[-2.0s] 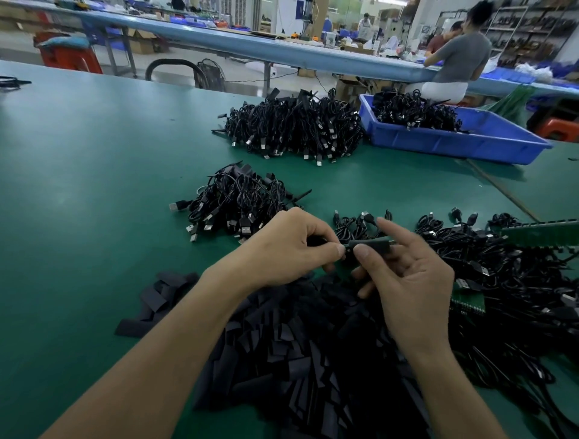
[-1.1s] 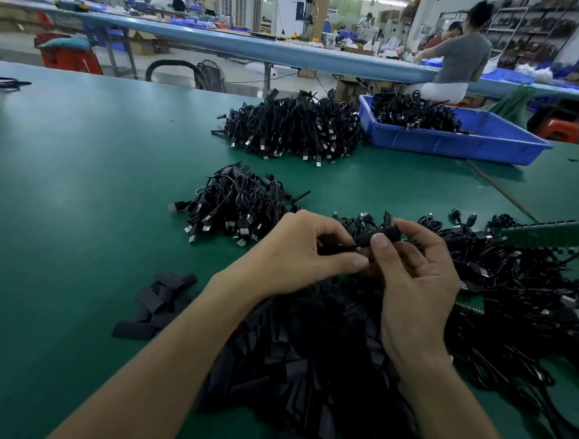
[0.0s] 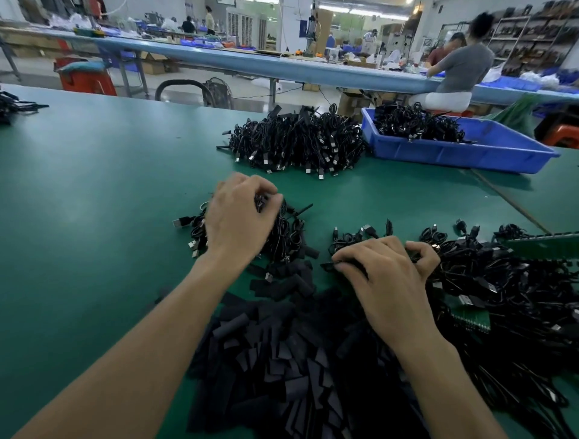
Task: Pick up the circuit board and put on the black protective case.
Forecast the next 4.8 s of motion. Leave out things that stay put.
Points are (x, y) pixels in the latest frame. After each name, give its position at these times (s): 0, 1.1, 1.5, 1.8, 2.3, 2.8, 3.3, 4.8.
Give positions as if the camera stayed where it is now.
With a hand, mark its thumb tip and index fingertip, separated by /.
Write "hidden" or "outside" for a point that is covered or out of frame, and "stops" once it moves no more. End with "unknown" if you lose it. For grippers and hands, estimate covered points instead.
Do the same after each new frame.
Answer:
black USB cable with small circuit board: (329, 265) (341, 241) (274, 152) (296, 189) (297, 224) (307, 223) (322, 228) (344, 250)
black protective sleeve: hidden hidden hidden hidden hidden (309, 302) (331, 283) (378, 264)
green circuit board strip with cables: (355, 263) (369, 247) (381, 216) (346, 266) (367, 258) (367, 258) (367, 258) hidden
left hand: (281, 194)/(275, 188) (339, 247)/(337, 250) (270, 163)/(275, 161) (291, 182)/(297, 175) (286, 219)/(292, 218) (298, 223)/(301, 215) (311, 228)/(316, 225) (334, 251)/(334, 250)
right hand: (338, 266)/(333, 263) (345, 245)/(350, 246) (382, 217)/(388, 213) (333, 267)/(332, 252) (275, 310)/(273, 295) (291, 307)/(296, 299) (311, 281)/(310, 277) (365, 253)/(365, 244)

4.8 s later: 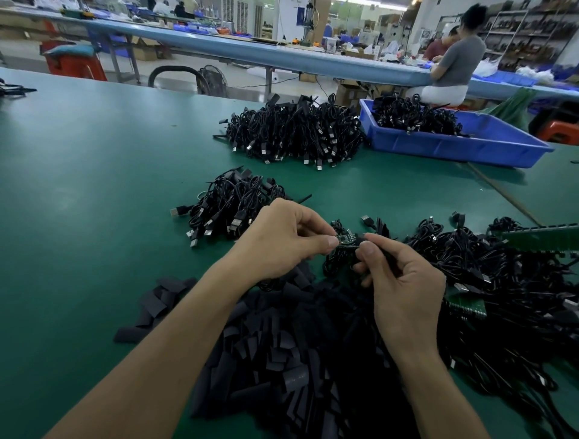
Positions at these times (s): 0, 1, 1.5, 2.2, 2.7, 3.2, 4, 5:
black USB cable with small circuit board: (346, 239) (338, 250) (343, 249) (340, 250) (342, 250) (341, 253) (347, 253) (325, 231)
black protective sleeve: (378, 253) (362, 258) (367, 256) (366, 257) (367, 257) (363, 259) (366, 238) (388, 206)
left hand: (335, 241)/(335, 239) (339, 253)/(332, 245) (343, 250)/(327, 260) (333, 252)/(329, 259) (339, 246)/(325, 259) (337, 252)/(329, 263) (345, 255)/(344, 266) (337, 244)/(327, 219)
right hand: (366, 242)/(366, 234) (346, 259)/(345, 246) (352, 254)/(353, 240) (356, 255)/(354, 242) (354, 257)/(353, 241) (346, 258)/(349, 242) (362, 243)/(381, 221) (401, 231)/(431, 207)

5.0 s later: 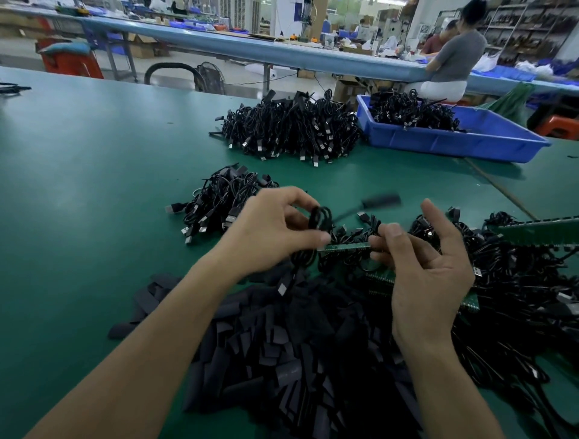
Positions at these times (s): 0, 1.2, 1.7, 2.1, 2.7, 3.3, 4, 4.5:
black USB cable with small circuit board: hidden (341, 239) (323, 213) (287, 148) (299, 200) (325, 210) (342, 223) (345, 230)
black protective sleeve: hidden hidden hidden hidden hidden (348, 241) (369, 239) (374, 243)
green circuit board strip with cables: (351, 247) (363, 243) (365, 236) (357, 237) (363, 251) hidden hidden hidden
left hand: (330, 240)/(321, 214) (342, 249)/(334, 245) (329, 224)/(329, 231) (288, 151)/(296, 154) (289, 196)/(292, 196) (313, 208)/(318, 209) (330, 220)/(332, 225) (333, 226)/(335, 232)
right hand: (394, 226)/(424, 201) (342, 240)/(343, 245) (349, 229)/(351, 227) (342, 236)/(351, 222) (287, 288)/(285, 273) (337, 241)/(342, 223) (367, 233)/(364, 226) (363, 236)/(362, 225)

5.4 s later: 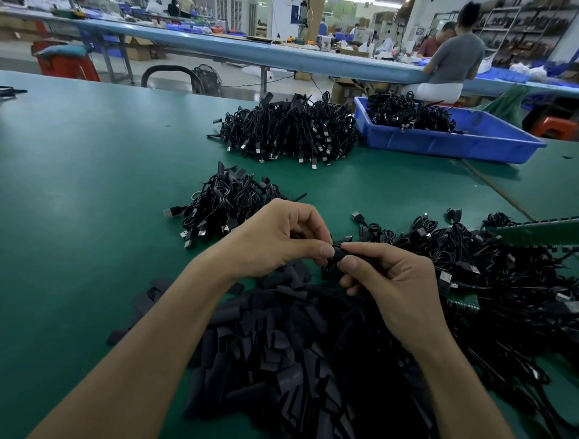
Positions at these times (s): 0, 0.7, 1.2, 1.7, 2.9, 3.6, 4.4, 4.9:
black protective sleeve: (355, 257) (358, 260) (360, 257) stops
left hand: (332, 251)/(326, 248) (329, 249)/(323, 246) (331, 251)/(327, 246) (331, 241)/(323, 252) (332, 248)/(320, 262) (335, 243)/(322, 259) (336, 244)/(321, 263) (334, 250)/(320, 265)
right hand: (345, 259)/(342, 246) (349, 266)/(345, 249) (349, 255)/(345, 246) (349, 254)/(351, 240) (350, 255)/(349, 242) (348, 254)/(350, 240) (353, 254)/(352, 238) (352, 250)/(348, 244)

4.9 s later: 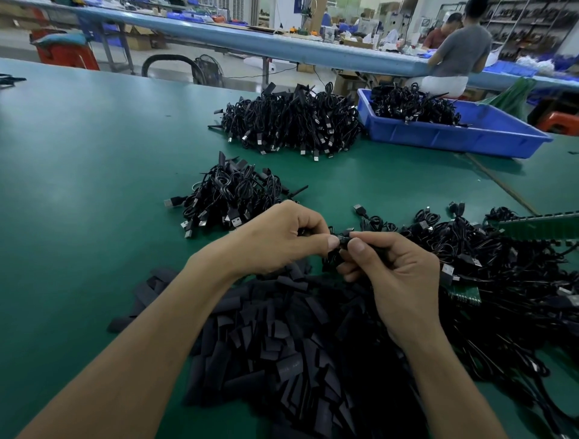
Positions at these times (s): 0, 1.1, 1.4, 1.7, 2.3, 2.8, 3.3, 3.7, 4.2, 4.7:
black USB cable with small circuit board: (339, 240) (341, 242) (339, 243) (342, 240) (285, 171) (243, 145) hidden hidden hidden hidden
black protective sleeve: (365, 246) (364, 228) (361, 227) (365, 227) (296, 146) hidden hidden hidden hidden hidden
black USB cable with small circuit board: hidden hidden hidden hidden (324, 251) (330, 239) (345, 230) (344, 228) (284, 153) (292, 177)
green circuit board strip with cables: hidden hidden hidden hidden (355, 249) (359, 243) (370, 239) (368, 240) (372, 219) (369, 244)
left hand: (336, 240)/(321, 256) (336, 238)/(333, 253) (337, 240)/(334, 255) (340, 243)/(336, 257) (283, 160)/(292, 175) (258, 160)/(244, 144) (342, 234)/(338, 233) (339, 230)/(341, 237) (286, 160)/(296, 165) (283, 175)/(292, 163)
right hand: (354, 240)/(350, 234) (367, 231)/(385, 208) (354, 233)/(380, 204) (353, 235)/(385, 201) (345, 246)/(354, 214) (343, 244)/(346, 244) (350, 238)/(348, 233) (346, 239)/(345, 232) (363, 224)/(367, 212) (299, 267)/(299, 258)

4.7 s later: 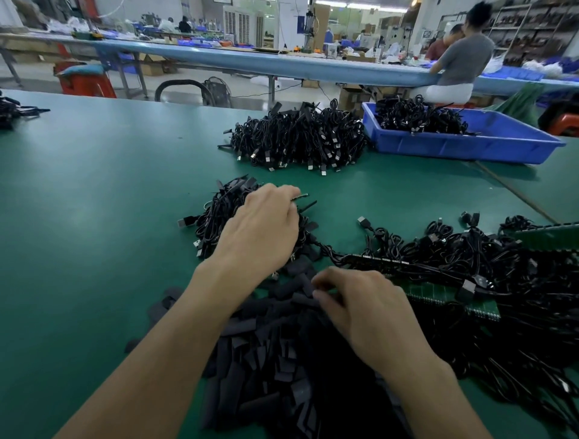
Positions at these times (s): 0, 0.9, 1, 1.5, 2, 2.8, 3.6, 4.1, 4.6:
black USB cable with small circuit board: (300, 196) (317, 229) (320, 231) (342, 238) (350, 243) (347, 252) (354, 252) (348, 253) (346, 258)
black protective sleeve: hidden (328, 290) (335, 273) (383, 249) (385, 258) (375, 261) (377, 260) (373, 262) (372, 264)
left hand: (292, 195)/(300, 182) (304, 230)/(307, 224) (304, 229)/(309, 221) (328, 237)/(332, 235) (337, 244)/(343, 242) (335, 250)/(345, 250) (351, 248)/(335, 263) (342, 249)/(335, 262) (341, 253)/(337, 267)
right hand: (310, 286)/(310, 276) (318, 291)/(311, 286) (327, 278)/(321, 269) (374, 252)/(378, 230) (371, 252)/(373, 238) (356, 264)/(361, 240) (363, 260)/(365, 244) (359, 264)/(359, 245) (355, 264)/(355, 249)

